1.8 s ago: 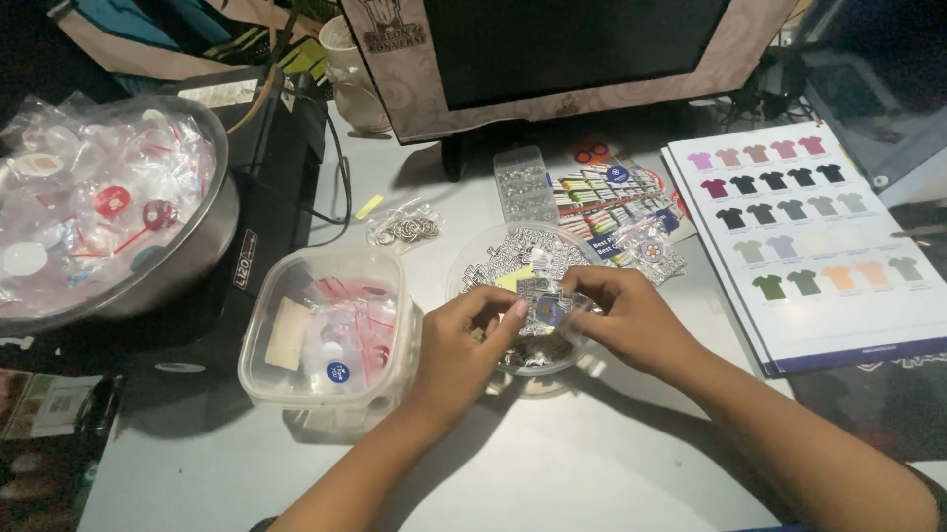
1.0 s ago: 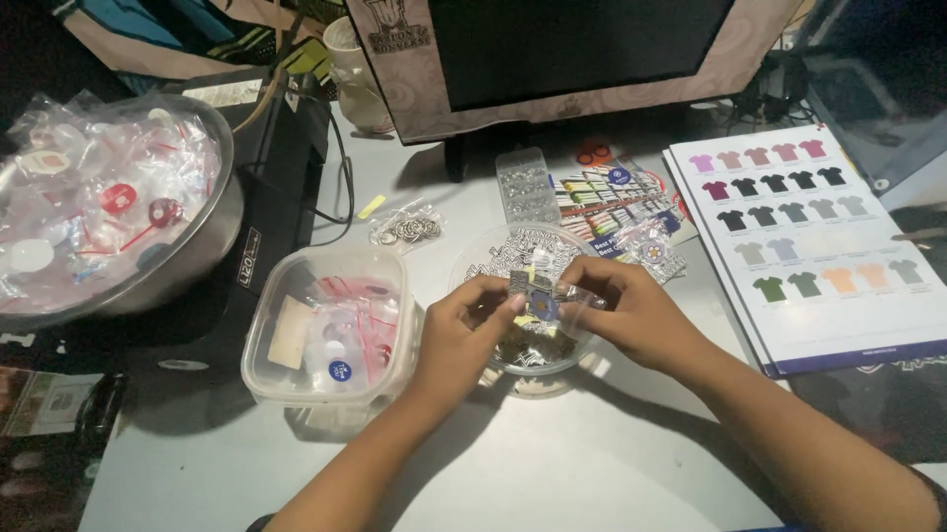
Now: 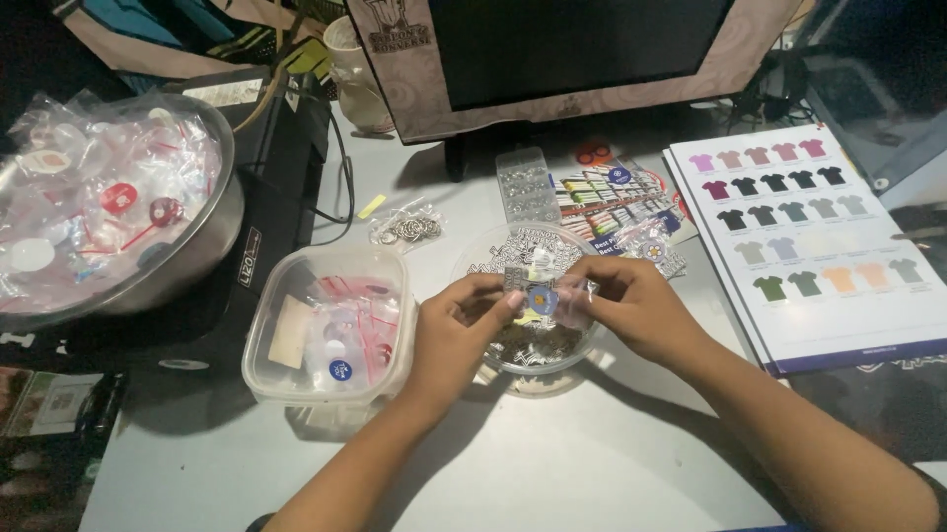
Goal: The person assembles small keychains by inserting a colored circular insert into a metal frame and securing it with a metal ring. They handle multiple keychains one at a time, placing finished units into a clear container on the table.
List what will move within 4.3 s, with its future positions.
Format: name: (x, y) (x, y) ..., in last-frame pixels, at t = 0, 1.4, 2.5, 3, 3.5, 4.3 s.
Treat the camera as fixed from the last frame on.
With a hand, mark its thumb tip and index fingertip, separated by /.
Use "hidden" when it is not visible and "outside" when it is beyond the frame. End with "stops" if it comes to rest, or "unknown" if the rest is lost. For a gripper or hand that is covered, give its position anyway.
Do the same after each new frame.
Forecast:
small zip bag with blue flower charm: (542, 300) (535, 288) (533, 325) (623, 234) (650, 249) (652, 251)
left hand: (521, 300)/(511, 286) (513, 295)/(505, 288) (527, 304)/(525, 298) (516, 308)/(515, 281) (515, 320)/(525, 298) (345, 282)/(342, 264)
right hand: (558, 297)/(554, 299) (577, 272)/(569, 253) (548, 308)/(545, 299) (642, 203)/(636, 198) (669, 221)/(669, 210) (538, 373)/(526, 355)

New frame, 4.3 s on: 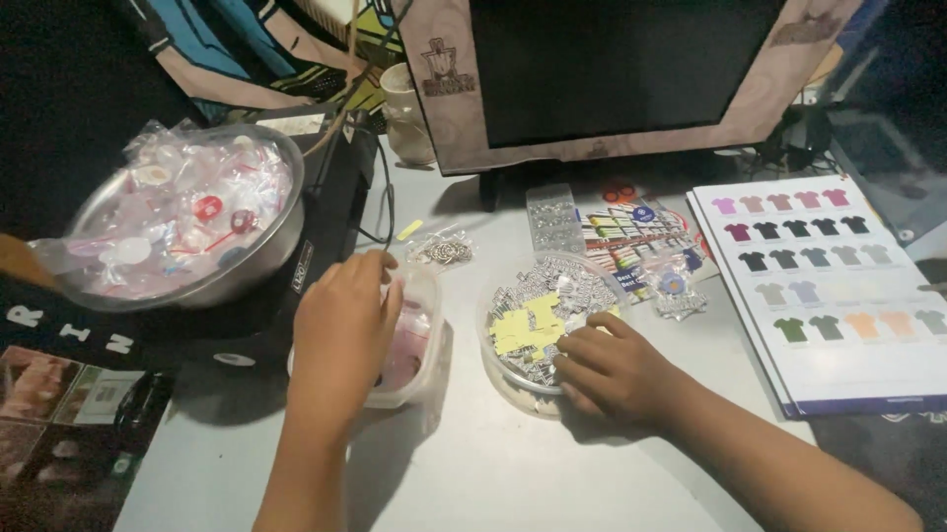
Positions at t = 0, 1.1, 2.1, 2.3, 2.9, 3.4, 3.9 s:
small zip bag with blue flower charm: hidden (453, 298) (553, 321) (553, 328) (555, 334) (558, 334) (536, 316)
left hand: (392, 286)/(390, 270) (430, 265)/(436, 259) (569, 339)/(559, 290) (572, 350)/(562, 297) (560, 341)/(559, 294) (561, 337)/(564, 311) (547, 326)/(546, 287)
right hand: (560, 388)/(549, 371) (564, 372)/(556, 352) (571, 321)/(576, 320) (572, 327)/(576, 325) (564, 329)/(574, 315) (564, 341)/(558, 335) (585, 310)/(581, 302)

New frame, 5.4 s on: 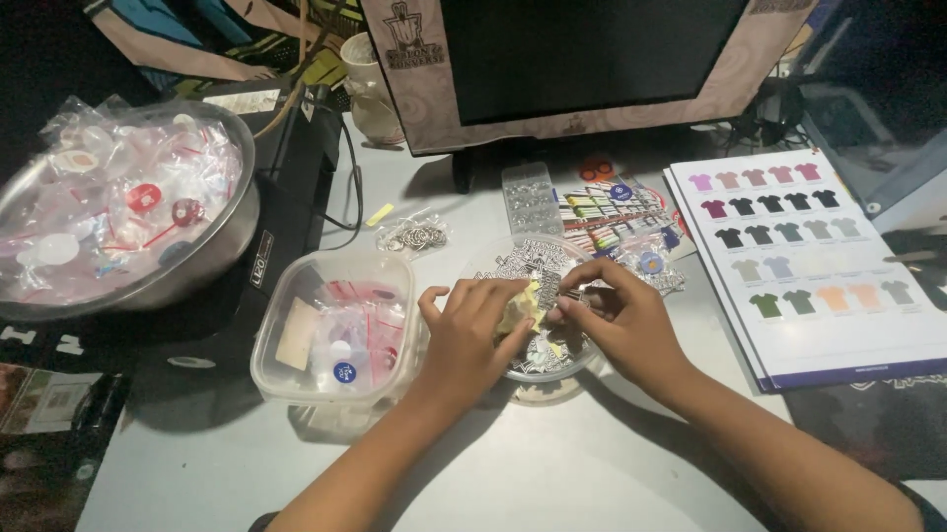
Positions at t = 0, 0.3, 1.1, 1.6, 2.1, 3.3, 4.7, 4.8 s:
small zip bag with blue flower charm: (519, 310) (522, 310) (534, 315) (537, 320) (542, 325) (535, 335) (531, 310) (532, 311)
small black-and-white printed label: (550, 290) (547, 297) (549, 311) hidden hidden hidden hidden hidden
left hand: (527, 323)/(525, 285) (529, 326)/(532, 280) (542, 322)/(540, 288) (545, 321)/(544, 290) (548, 330)/(546, 293) (556, 344)/(545, 291) (535, 317)/(524, 279) (535, 318)/(525, 281)
right hand: (551, 311)/(555, 288) (554, 313)/(553, 287) (551, 317)/(554, 316) (555, 316)/(559, 310) (551, 318)/(557, 311) (540, 343)/(521, 345) (556, 312)/(554, 304) (556, 317)/(550, 315)

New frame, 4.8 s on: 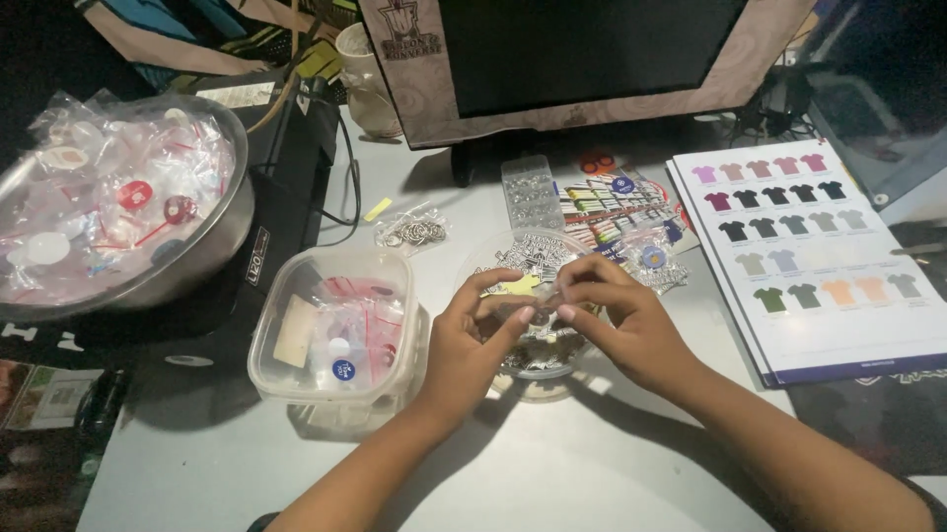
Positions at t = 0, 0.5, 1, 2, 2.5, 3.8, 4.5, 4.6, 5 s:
left hand: (536, 315)/(526, 277) (535, 317)/(525, 275) (524, 311)/(513, 271) (529, 317)/(512, 267) (547, 332)/(527, 270) (533, 319)/(521, 280) stops
right hand: (557, 313)/(551, 312) (561, 311)/(557, 299) (554, 318)/(551, 303) (561, 307)/(552, 285) (559, 311)/(548, 294) (567, 303)/(570, 264) (560, 312)/(566, 283) (561, 317)/(566, 281) (574, 286)/(571, 252)

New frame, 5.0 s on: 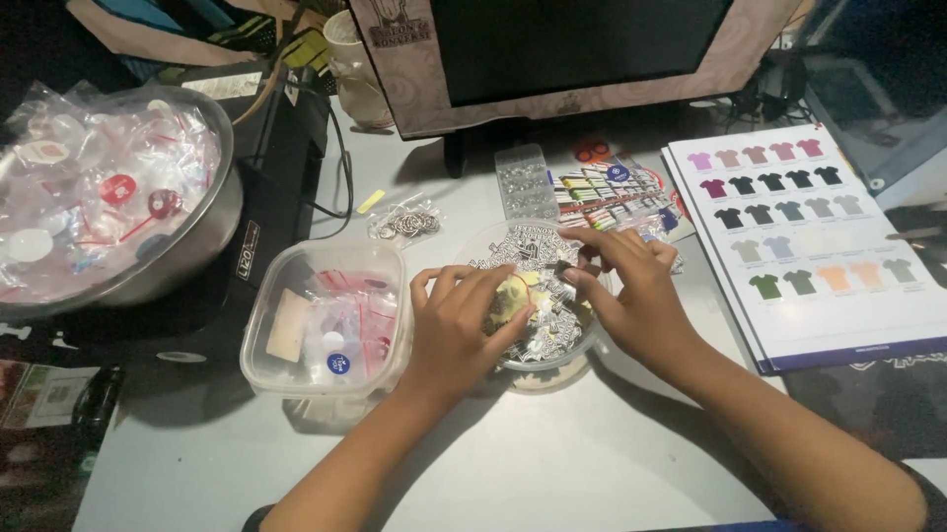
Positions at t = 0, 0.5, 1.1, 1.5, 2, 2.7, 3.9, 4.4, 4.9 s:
small zip bag with blue flower charm: (511, 301) (520, 308) (517, 301) (522, 301) (527, 302) (544, 312) (533, 292) (533, 299) (538, 299)
small black-and-white printed label: (561, 269) (555, 289) (540, 287) (539, 292) (541, 298) hidden (546, 288) hidden hidden
left hand: (529, 310)/(514, 269) (537, 321)/(526, 277) (534, 314)/(518, 271) (535, 310)/(519, 270) (531, 308)/(521, 274) (552, 326)/(544, 289) (510, 294)/(496, 282) (522, 306)/(502, 291) (515, 300)/(509, 295)
right hand: (567, 276)/(564, 242) (570, 284)/(574, 274) (558, 292)/(571, 288) (556, 293)/(546, 274) (561, 301)/(548, 286) (543, 315)/(544, 279) (557, 289)/(535, 277) (557, 301)/(551, 298) (564, 294)/(554, 285)

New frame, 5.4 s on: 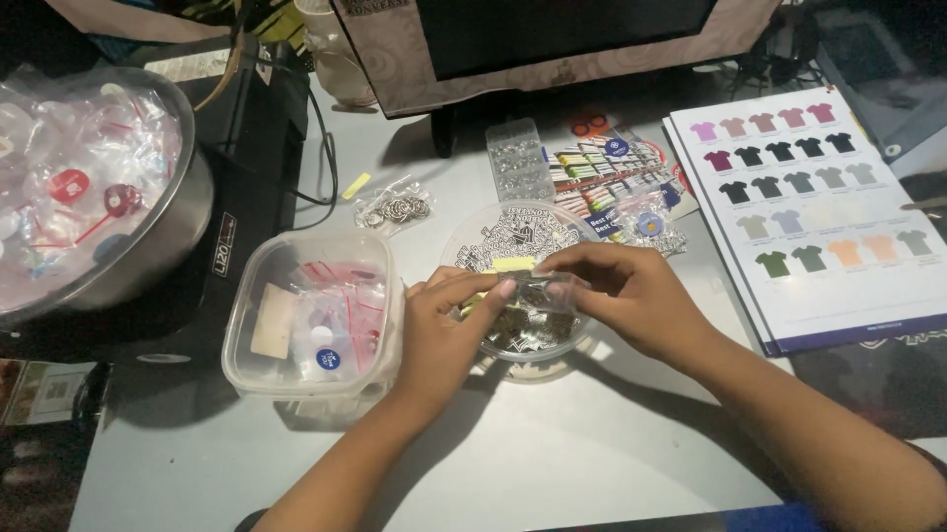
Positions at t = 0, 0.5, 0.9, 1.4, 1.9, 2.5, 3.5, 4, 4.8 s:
small zip bag with blue flower charm: (536, 291) (536, 300) (539, 300) (533, 287) (534, 303) (529, 308) (515, 299) (522, 301) (527, 308)
small black-and-white printed label: hidden hidden hidden hidden hidden hidden (563, 266) (568, 256) (548, 283)
left hand: (511, 287)/(507, 282) (519, 293)/(506, 276) (518, 297)/(505, 285) (538, 315)/(497, 228) (538, 313)/(536, 275) (550, 325)/(533, 273) (530, 311)/(515, 267) (539, 314)/(524, 271) (547, 321)/(527, 272)
right hand: (550, 294)/(541, 269) (558, 301)/(552, 288) (554, 302)/(550, 291) (555, 285)/(545, 278) (546, 299)/(545, 274) (554, 283)/(550, 270) (562, 276)/(553, 254) (564, 268)/(551, 240) (547, 294)/(561, 280)

